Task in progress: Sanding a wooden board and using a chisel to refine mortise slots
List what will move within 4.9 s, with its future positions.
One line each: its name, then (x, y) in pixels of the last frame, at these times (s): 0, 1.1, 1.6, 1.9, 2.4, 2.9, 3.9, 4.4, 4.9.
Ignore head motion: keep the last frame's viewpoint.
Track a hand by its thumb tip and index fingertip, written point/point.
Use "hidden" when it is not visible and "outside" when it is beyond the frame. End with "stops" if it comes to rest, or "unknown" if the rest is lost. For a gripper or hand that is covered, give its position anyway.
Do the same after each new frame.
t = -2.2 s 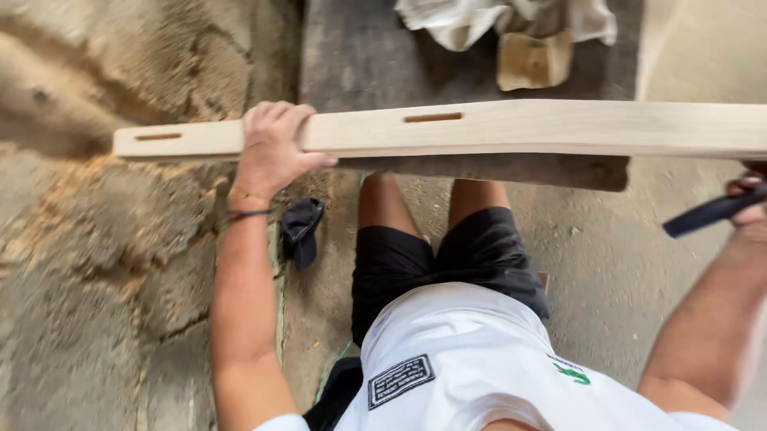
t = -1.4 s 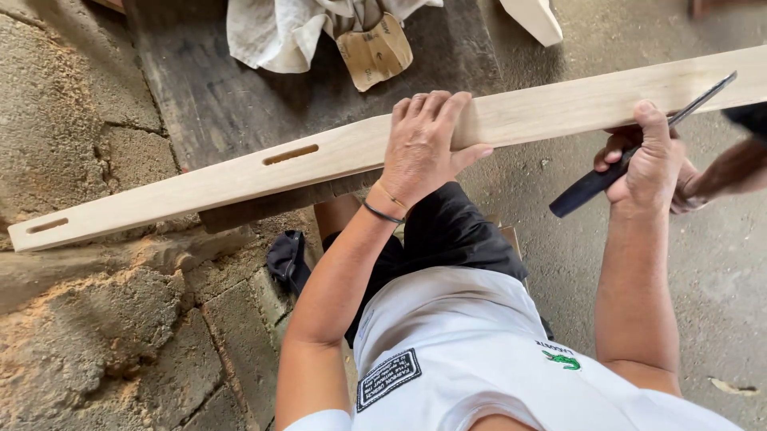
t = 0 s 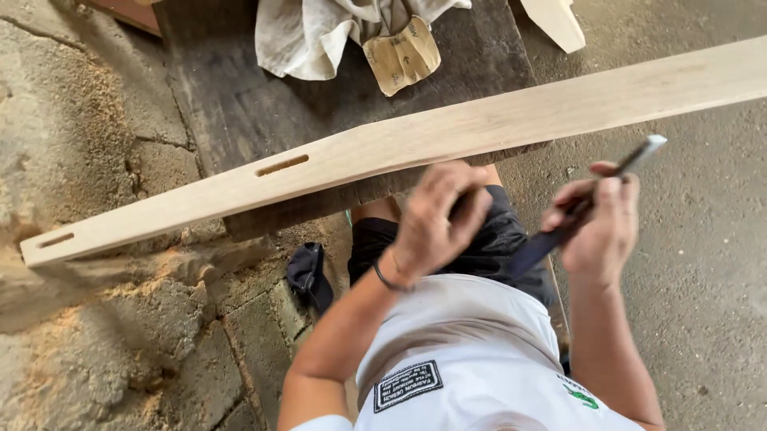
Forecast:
chisel with dark blue handle: (585, 206) (445, 193) (412, 225) (342, 189) (261, 79) (329, 57) (254, 147) (418, 216) (428, 200)
crumpled off-white cloth: (336, 30) (336, 30) (336, 30) (336, 30) (306, 29) (290, 20) (325, 33) stops
left hand: (495, 199)/(489, 174) (435, 215)/(434, 195) (399, 240)/(413, 226) (340, 209)/(349, 189) (270, 90)/(262, 67) (310, 42)/(330, 34) (252, 165)/(275, 151) (416, 232)/(411, 219) (427, 211)/(425, 200)
right hand: (608, 179)/(596, 170) (484, 156)/(478, 166) (528, 183)/(518, 203) (433, 26)/(447, 48) outside/(280, 12) outside unknown

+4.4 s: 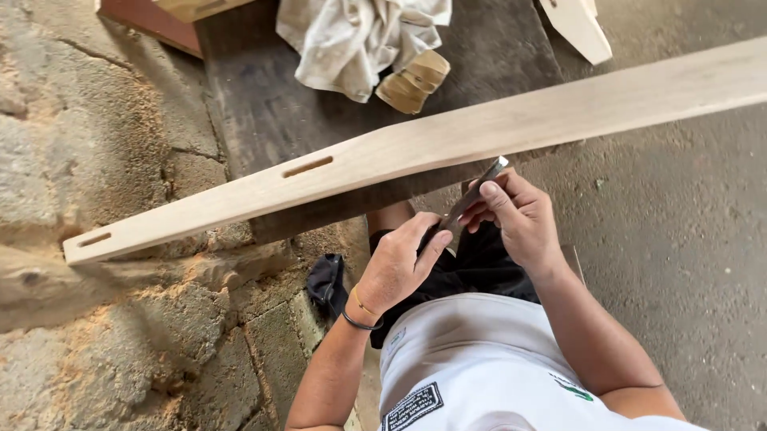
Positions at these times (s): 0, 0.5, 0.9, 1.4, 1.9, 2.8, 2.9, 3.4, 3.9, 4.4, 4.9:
chisel with dark blue handle: (451, 218) (460, 202) (465, 198) (466, 196) (468, 194) (469, 193) (469, 193) (462, 196) (472, 193) (461, 195) (483, 191)
left hand: (449, 233)/(443, 221) (459, 212)/(458, 202) (465, 207)/(461, 197) (467, 207)/(463, 196) (464, 204)/(460, 194) (462, 203)/(460, 197) (464, 203)/(461, 197) (461, 202)/(456, 196) (469, 200)/(465, 196) (461, 204)/(456, 199) (478, 199)/(475, 193)
right hand: (485, 186)/(472, 188) (508, 160)/(502, 168) (516, 156)/(510, 164) (517, 154)/(512, 164) (518, 156)/(514, 166) (519, 154)/(515, 164) (519, 155)/(515, 164) (513, 157)/(509, 166) (524, 153)/(519, 164) (514, 153)/(510, 167) (536, 153)/(531, 164)

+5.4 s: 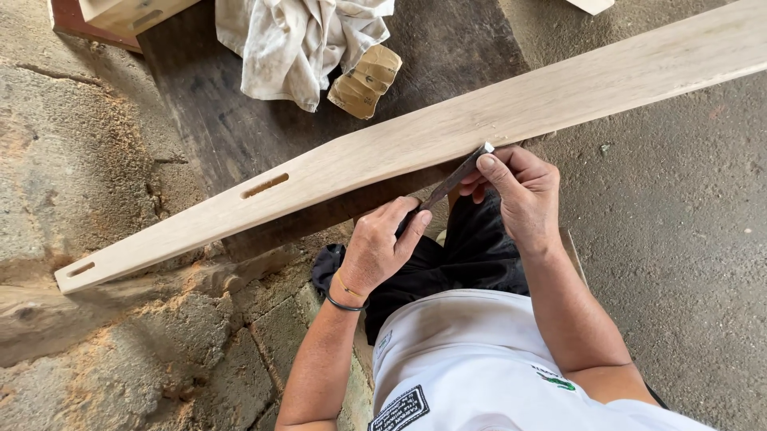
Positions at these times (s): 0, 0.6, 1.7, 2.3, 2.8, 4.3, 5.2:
chisel with dark blue handle: (429, 201) (433, 200) (461, 190) (457, 194) (472, 189) (485, 229) (499, 232)
left hand: (428, 216)/(424, 206) (434, 213)/(429, 205) (455, 205)/(451, 191) (454, 209)/(448, 196) (473, 201)/(467, 187) outside (369, 283)/(363, 289)
right hand: (483, 157)/(477, 169) (488, 156)/(482, 168) (519, 148)/(515, 158) (512, 148)/(507, 157) (534, 143)/(530, 152) (505, 202)/(489, 209) (513, 193)/(498, 181)

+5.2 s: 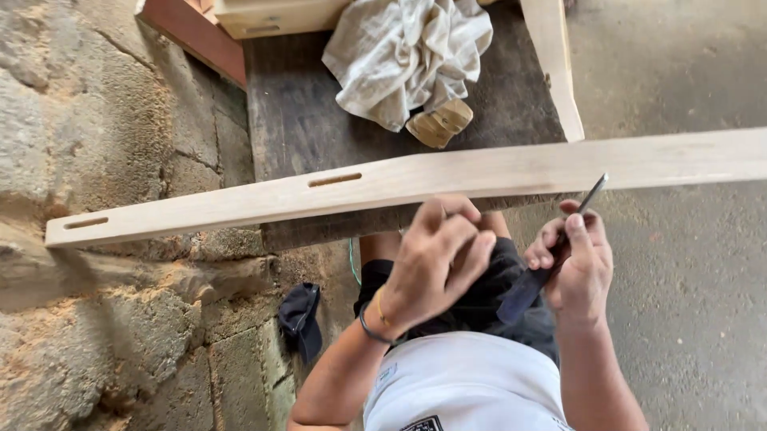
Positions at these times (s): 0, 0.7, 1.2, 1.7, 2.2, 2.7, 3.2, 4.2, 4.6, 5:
chisel with dark blue handle: (555, 248) (672, 257) (519, 244) (479, 232) (463, 224) (465, 225) (469, 225) (478, 222) (477, 223) (490, 224)
left hand: (486, 242)/(474, 250) (600, 243)/(589, 238) (504, 273)/(505, 249) (477, 242)/(464, 237) (461, 231)/(450, 227) (463, 230)/(452, 224) (468, 230)/(457, 225) (479, 226)/(468, 224) (481, 228)/(468, 224) (487, 233)/(475, 227)
right hand: (572, 217)/(562, 205) (705, 235)/(689, 222) (565, 217)/(558, 211) (528, 204)/(524, 205) (516, 197)/(510, 204) (520, 197)/(512, 206) (523, 198)/(516, 205) (531, 195)/(524, 203) (532, 197)/(525, 204) (546, 200)/(540, 206)

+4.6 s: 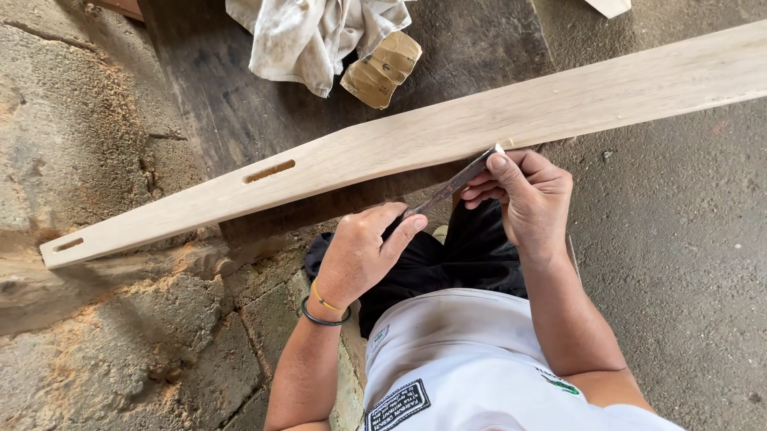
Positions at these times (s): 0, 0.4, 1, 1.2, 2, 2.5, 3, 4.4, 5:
chisel with dark blue handle: (425, 205) (444, 201) (424, 202) (417, 205) (437, 199) (439, 198) (442, 199) (438, 204) (437, 208)
left hand: (422, 218)/(413, 208) (436, 218)/(426, 208) (417, 220)/(408, 207) (414, 222)/(404, 208) (428, 218)/(417, 205) (430, 220)/(420, 206) (432, 219)/(421, 207) (423, 225)/(419, 217) (425, 228)/(421, 223)
right hand: (495, 159)/(489, 167) (516, 158)/(509, 166) (490, 160)/(482, 172) (479, 163)/(473, 174) (502, 159)/(495, 168) stops

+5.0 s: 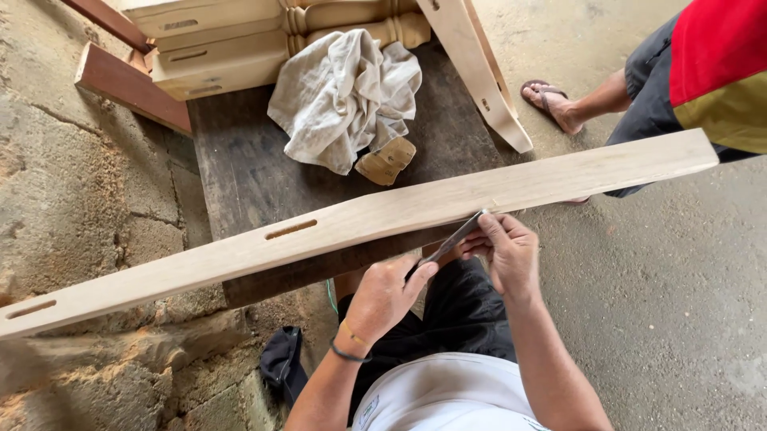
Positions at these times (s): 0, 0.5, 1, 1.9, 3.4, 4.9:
chisel with dark blue handle: (436, 255) (435, 259) (418, 266) (400, 271) (425, 260) (438, 257)
left hand: (432, 267)/(424, 268) (430, 273)/(418, 283) (411, 284)/(410, 285) (396, 290)/(387, 297) (421, 274)/(410, 264) (432, 268)/(423, 261)
right hand: (482, 216)/(477, 226) (479, 219)/(473, 232) (460, 227)/(455, 239) (443, 232)/(436, 244) (466, 225)/(461, 236) (480, 221)/(474, 232)

